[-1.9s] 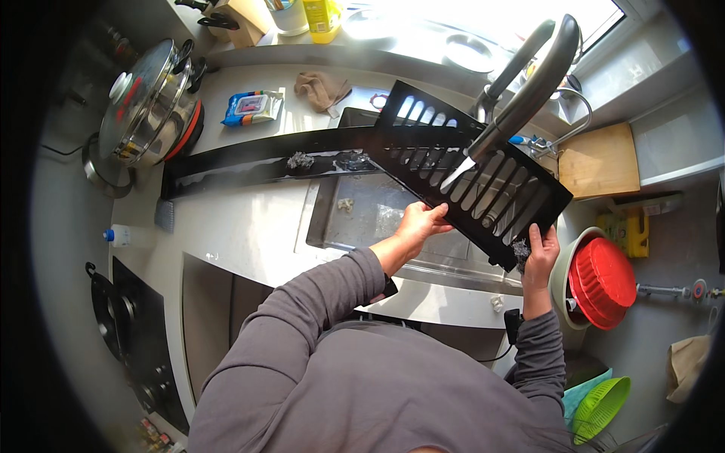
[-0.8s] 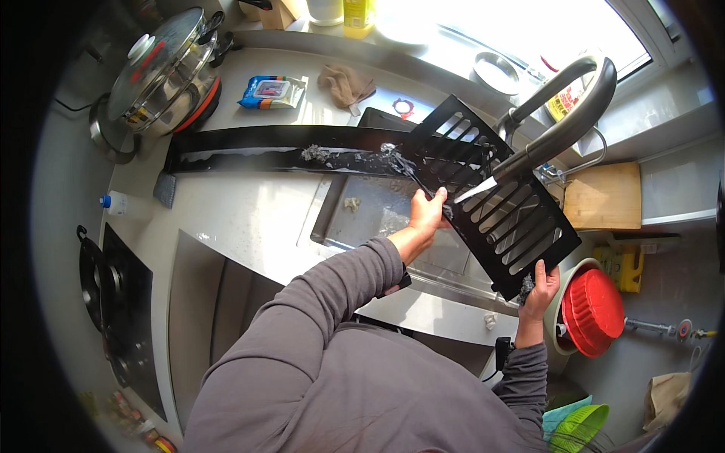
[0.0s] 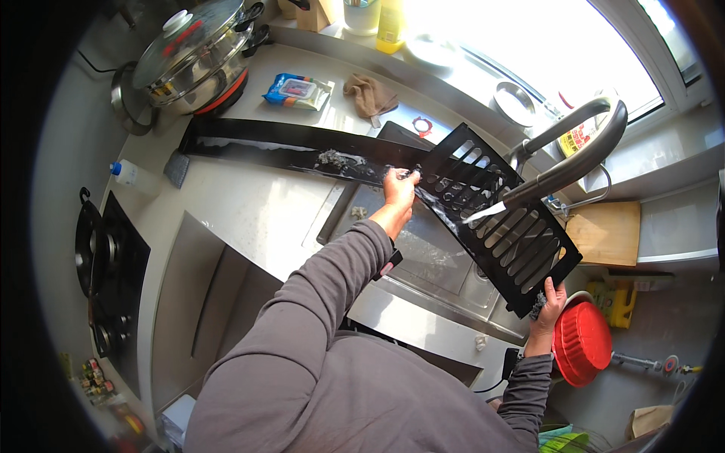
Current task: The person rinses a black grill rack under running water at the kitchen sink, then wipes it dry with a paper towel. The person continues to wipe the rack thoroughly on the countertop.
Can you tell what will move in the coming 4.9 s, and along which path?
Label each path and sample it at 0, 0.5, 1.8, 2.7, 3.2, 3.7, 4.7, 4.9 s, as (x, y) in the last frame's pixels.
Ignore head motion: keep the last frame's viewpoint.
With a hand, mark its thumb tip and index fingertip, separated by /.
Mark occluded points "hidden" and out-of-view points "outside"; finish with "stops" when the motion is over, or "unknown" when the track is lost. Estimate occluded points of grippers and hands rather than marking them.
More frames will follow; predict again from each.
black slotted grill rack: (496, 217) (498, 215) (481, 228) (499, 265) (502, 270) stops
steel wool scrubber: (538, 304) (548, 295) (543, 301) (555, 332) (558, 335) (559, 334) (555, 333) (553, 337)
left hand: (416, 171)/(409, 171) (424, 179)/(423, 169) (411, 171)/(411, 179) (439, 221)/(445, 213) (441, 227)/(450, 216) (443, 220)/(445, 222) (438, 213)/(442, 220) (432, 213)/(443, 219)
right hand: (549, 278)/(548, 269) (554, 270)/(552, 261) (548, 275)/(547, 262) (562, 309)/(560, 298) (565, 312)/(563, 300) (563, 312)/(563, 300) (563, 314)/(564, 312) (563, 321)/(564, 318)

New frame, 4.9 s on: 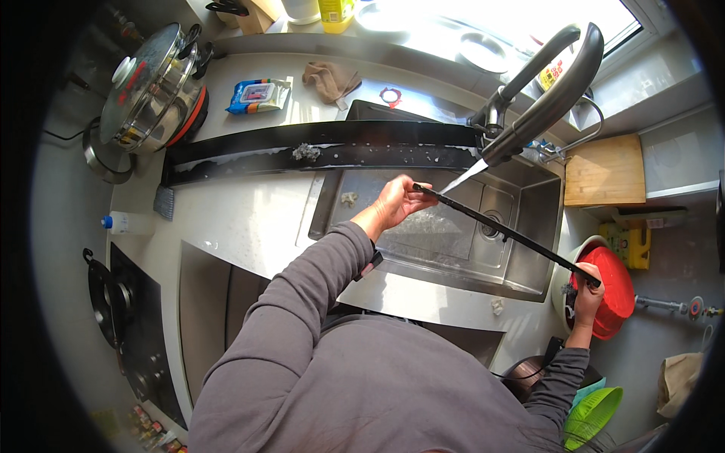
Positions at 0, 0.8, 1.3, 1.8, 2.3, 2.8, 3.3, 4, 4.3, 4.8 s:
black slotted grill rack: (506, 231) (499, 255) (490, 249) (470, 233) (461, 220) stops
steel wool scrubber: (570, 290) (562, 311) (556, 324) (541, 294) (525, 266) (525, 265) (508, 253) (480, 234) (463, 223) (462, 219)
left hand: (419, 183)/(432, 186) (424, 225)/(429, 214) (431, 191)/(427, 205) (408, 166)/(403, 181) (404, 172)/(393, 168) (408, 186)/(399, 185) (424, 195)/(416, 194) stops
right hand: (578, 272)/(578, 269) (569, 297)/(575, 281) (557, 295)/(565, 270) (539, 258)/(545, 238) (527, 244)/(534, 231) (527, 238)/(535, 226) (441, 195)/(443, 190) (440, 194)/(441, 189) (456, 204)/(454, 201) (450, 201)/(453, 200)

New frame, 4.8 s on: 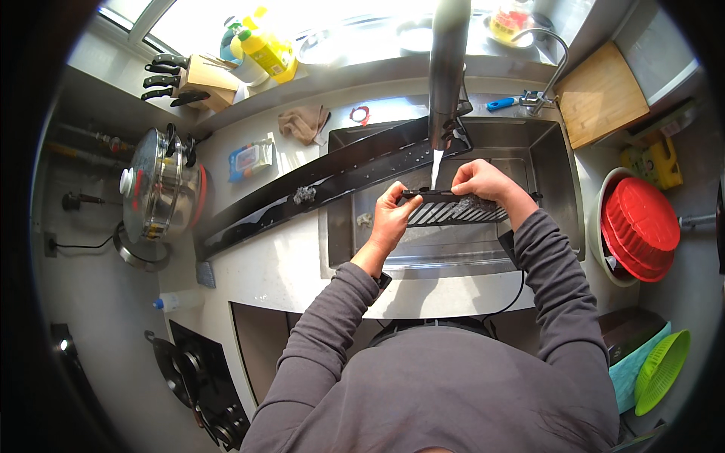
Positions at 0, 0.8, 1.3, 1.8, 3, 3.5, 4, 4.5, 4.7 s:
black slotted grill rack: (464, 210) (472, 202) (476, 196) (458, 201) (434, 211) (417, 222) (407, 223) (400, 225) (390, 221)
steel wool scrubber: (467, 205) hidden hidden (476, 183) hidden hidden hidden hidden hidden
left hand: (423, 198)/(413, 200) (431, 178)/(436, 173) (448, 166)/(450, 165) (419, 183)/(423, 182) (355, 198)/(367, 201) (331, 213)/(346, 215) (319, 219)/(334, 221) (302, 216)/(315, 217) (293, 217)/(304, 213)
right hand: (448, 192)/(451, 189) (458, 174)/(459, 170) (471, 163)/(472, 161) (478, 151)/(478, 155) (391, 198)/(393, 169) (425, 195)/(437, 162) (473, 177)/(487, 159) (479, 182)/(476, 187) (470, 175)/(467, 178)

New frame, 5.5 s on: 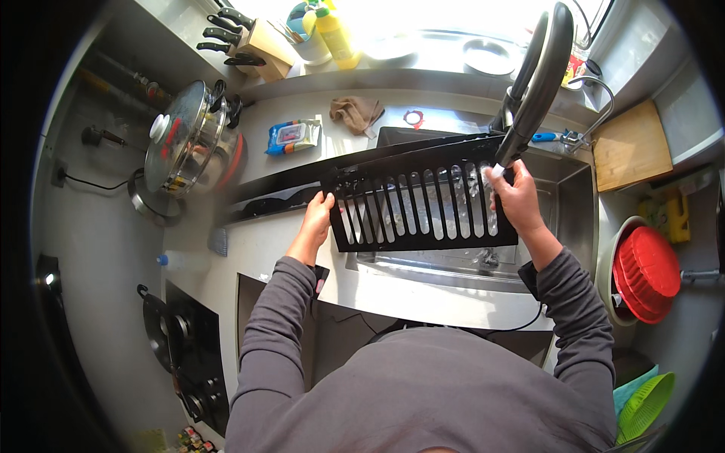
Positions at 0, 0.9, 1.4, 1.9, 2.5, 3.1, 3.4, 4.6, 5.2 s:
black slotted grill rack: (417, 198) (494, 216) (538, 210) (538, 210) (459, 198) (402, 216) (357, 228) (258, 239) (262, 237)
faucet lever handle: (502, 121) (502, 121) (502, 121) (502, 121) (491, 123) (482, 125) (489, 142) (516, 125) (516, 125)
left hand: (332, 192)/(337, 189) (426, 202)/(400, 172) (476, 210)/(465, 180) (450, 181)/(444, 173) (382, 199)/(388, 193) (307, 241)/(312, 237) (267, 264)/(269, 258) (210, 269)/(213, 265) (208, 263)/(212, 263)
right hand: (490, 169)/(494, 169) (584, 191)/(576, 205) (629, 208)/(614, 223) (630, 226)/(607, 243) (537, 187)/(542, 183) (475, 118)/(478, 125) (483, 143)/(485, 147) (305, 143)/(309, 134) (309, 126)/(302, 117)

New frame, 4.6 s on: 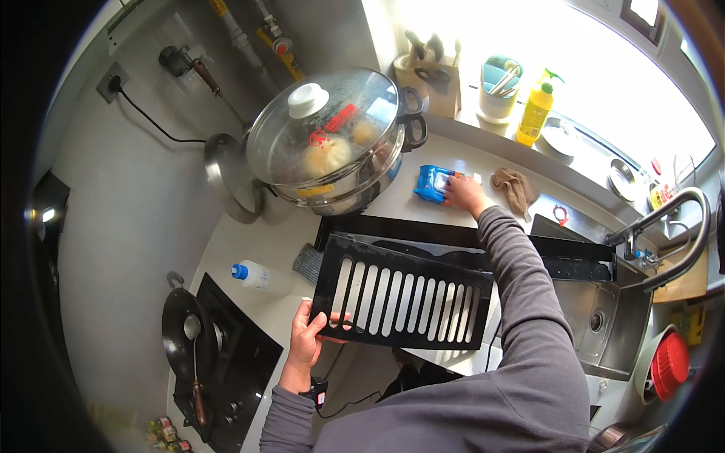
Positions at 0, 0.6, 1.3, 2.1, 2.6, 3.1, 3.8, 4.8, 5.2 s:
black slotted grill rack: (404, 294) (407, 293) (406, 291) (409, 294) (407, 297) (407, 299) (403, 315) (406, 342) (407, 349)
white wipe: hidden hidden hidden hidden hidden (457, 162) (469, 231) (408, 362) (391, 376)
left hand: (323, 311)/(325, 306) (322, 304)/(323, 302) (322, 305)/(324, 303) (321, 308)/(324, 302) (323, 311)/(326, 309) (323, 311)/(326, 306) (324, 317)/(337, 314) (330, 342)/(345, 333) (316, 342)/(345, 354)
right hand: (446, 195)/(451, 187) (457, 179)/(452, 166) (448, 189)/(448, 186) (448, 195)/(448, 192) (448, 200)/(449, 182) (457, 181)/(453, 171) (484, 222)/(483, 225) (419, 376)/(420, 376) (395, 388)/(394, 388)

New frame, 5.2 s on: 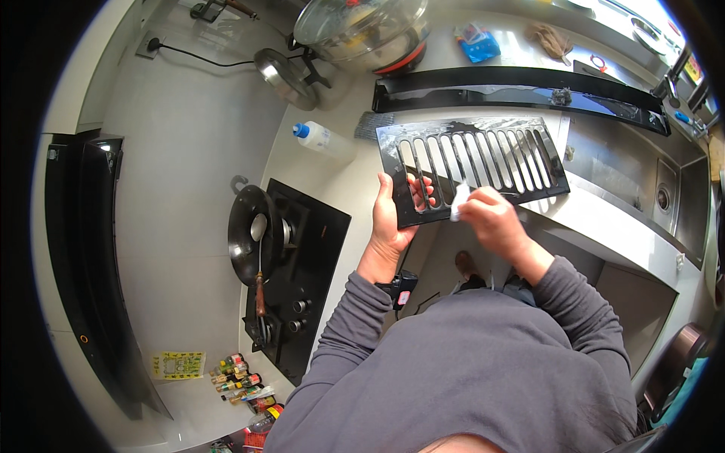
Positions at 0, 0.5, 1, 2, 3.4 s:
white wipe: (460, 200) (461, 201) (440, 202) (419, 195) (472, 111)
left hand: (378, 173)/(410, 181) (382, 175)/(413, 182) (391, 174)/(421, 181) (396, 168)/(431, 164) (434, 192)/(425, 163)
right hand: (466, 217)/(466, 214) (461, 217)/(463, 216) (442, 212)/(451, 209) (422, 209)/(432, 206) (470, 143)/(472, 117)

